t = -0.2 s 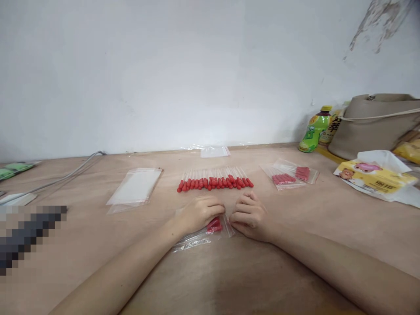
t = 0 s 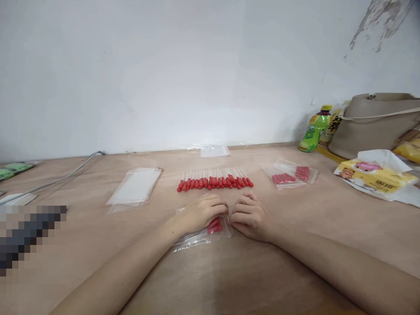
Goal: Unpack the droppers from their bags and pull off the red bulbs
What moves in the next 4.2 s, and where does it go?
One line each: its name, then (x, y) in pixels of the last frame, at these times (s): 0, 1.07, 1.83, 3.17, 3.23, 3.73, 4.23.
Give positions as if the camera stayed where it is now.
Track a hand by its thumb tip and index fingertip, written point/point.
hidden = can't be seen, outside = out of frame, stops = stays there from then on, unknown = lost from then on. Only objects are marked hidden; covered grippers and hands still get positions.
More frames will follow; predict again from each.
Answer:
clear zip bag: (203, 227) (203, 227) (203, 223) (211, 215) stops
bunch of red-bulb droppers: hidden hidden hidden (215, 214) (215, 213) (228, 203) (230, 212)
left hand: (224, 213)/(227, 215) (221, 211)/(222, 217) (216, 205)/(219, 209) (212, 225)/(213, 206) stops
right hand: (232, 218)/(233, 224) (230, 217)/(228, 221) (230, 213)/(229, 218) (225, 220)/(220, 206) (224, 219)/(218, 208) (237, 204)/(234, 201) (235, 218)/(229, 211)

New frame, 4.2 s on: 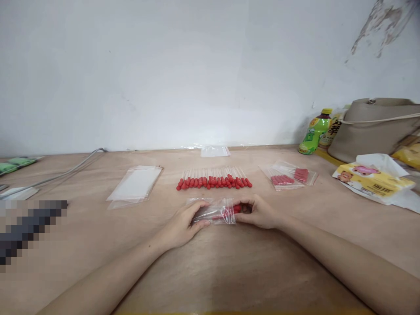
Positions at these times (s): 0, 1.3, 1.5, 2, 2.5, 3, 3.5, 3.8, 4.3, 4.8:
bunch of red-bulb droppers: (228, 211) (243, 177) (244, 178) (244, 178) (244, 178) (244, 178) hidden hidden hidden hidden
bunch of red-bulb droppers: (211, 216) (211, 216) (211, 216) (211, 216) (211, 213) (216, 211) (241, 189) (257, 162) (243, 177) (246, 179)
left hand: (209, 222)/(211, 205) (204, 216)/(207, 204) (204, 217)/(207, 205) (205, 219)/(208, 203) (206, 220)/(213, 205) (206, 220)/(211, 204) (204, 223)/(213, 210) (210, 235)/(221, 214) stops
right hand: (233, 217)/(227, 210) (243, 183)/(240, 176) (242, 187)/(243, 175) (231, 209)/(229, 205) (223, 208)/(220, 208) (224, 214)/(225, 208) (250, 178)/(246, 177) (266, 160)/(266, 154) (239, 184)/(233, 178) (227, 229)/(217, 215)

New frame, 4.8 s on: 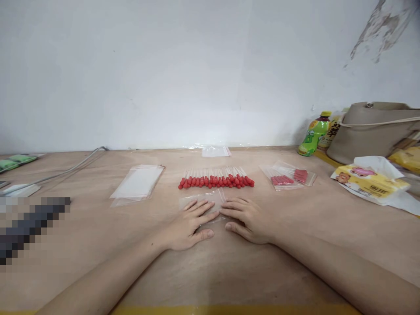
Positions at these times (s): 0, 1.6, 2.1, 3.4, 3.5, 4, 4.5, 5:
clear zip bag: (206, 207) hidden (116, 193) stops
clear zip bag: (280, 178) (224, 184) (203, 228) (207, 223) (207, 223) (205, 223) (204, 224) (202, 224)
right hand: (228, 227)/(219, 213) (251, 195)/(241, 185) (226, 233)/(222, 215) (225, 213)/(225, 218) (225, 213)/(224, 218) (222, 217)/(223, 221) (222, 221)/(223, 224) (224, 221)/(226, 225)

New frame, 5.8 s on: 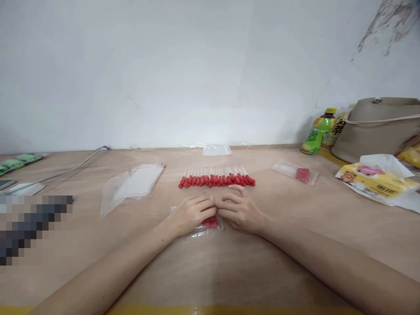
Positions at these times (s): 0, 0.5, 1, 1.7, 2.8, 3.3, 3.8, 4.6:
clear zip bag: (199, 218) (200, 210) (206, 206) stops
bunch of red-bulb droppers: hidden hidden (205, 202) (205, 202) (210, 201) (213, 200) (218, 194) (223, 177)
left hand: (214, 213)/(213, 213) (212, 202)/(213, 203) (204, 216)/(204, 193) (206, 211)/(205, 195) (209, 210)/(209, 195) (209, 210)/(208, 196) (206, 207)/(206, 192) (208, 219)/(214, 196)
right hand: (223, 209)/(220, 215) (222, 205)/(223, 209) (224, 199)/(218, 199) (216, 209)/(219, 200) (218, 205)/(220, 203) (222, 204)/(219, 203) (225, 191)/(223, 187) (223, 179)/(218, 176)

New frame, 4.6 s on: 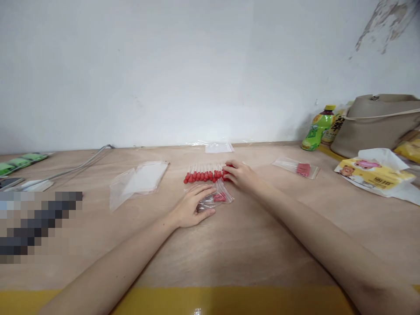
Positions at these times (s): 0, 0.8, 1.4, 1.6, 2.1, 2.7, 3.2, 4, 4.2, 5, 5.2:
bunch of red-bulb droppers: (226, 171) (235, 173) (236, 171) (236, 171) (236, 171) (236, 171) hidden hidden hidden hidden hidden
bunch of red-bulb droppers: (214, 199) (214, 199) (214, 199) (218, 201) (218, 202) (226, 201) (253, 169) (251, 172) (246, 169) (250, 171) (249, 171)
left hand: (213, 211)/(218, 190) (214, 211)/(218, 190) (209, 203)/(217, 193) (210, 207)/(222, 195) (211, 208)/(221, 193) unknown
right hand: (226, 174)/(221, 172) (234, 168)/(233, 166) (231, 196)/(228, 197) (230, 202)/(227, 198) (226, 208)/(226, 203) (229, 207)/(230, 200) (263, 159)/(259, 157) (248, 169)/(247, 166) (235, 189)/(231, 183) (246, 168)/(249, 168) (244, 167)/(246, 172)

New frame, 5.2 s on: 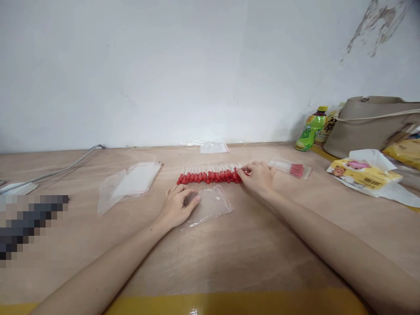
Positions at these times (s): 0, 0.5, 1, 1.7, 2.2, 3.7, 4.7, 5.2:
clear zip bag: (207, 207) (207, 209) (183, 198) (142, 178) stops
clear zip bag of droppers: (291, 168) (291, 168) (293, 171) (206, 209) (210, 212) (202, 210) (199, 210) (210, 206)
right hand: (238, 168)/(241, 173) (268, 164)/(266, 162) (279, 170)/(284, 168) (204, 212)/(199, 214) (227, 192)/(233, 202) (230, 207)/(226, 213) (226, 203)/(222, 205) (220, 205)/(221, 202)

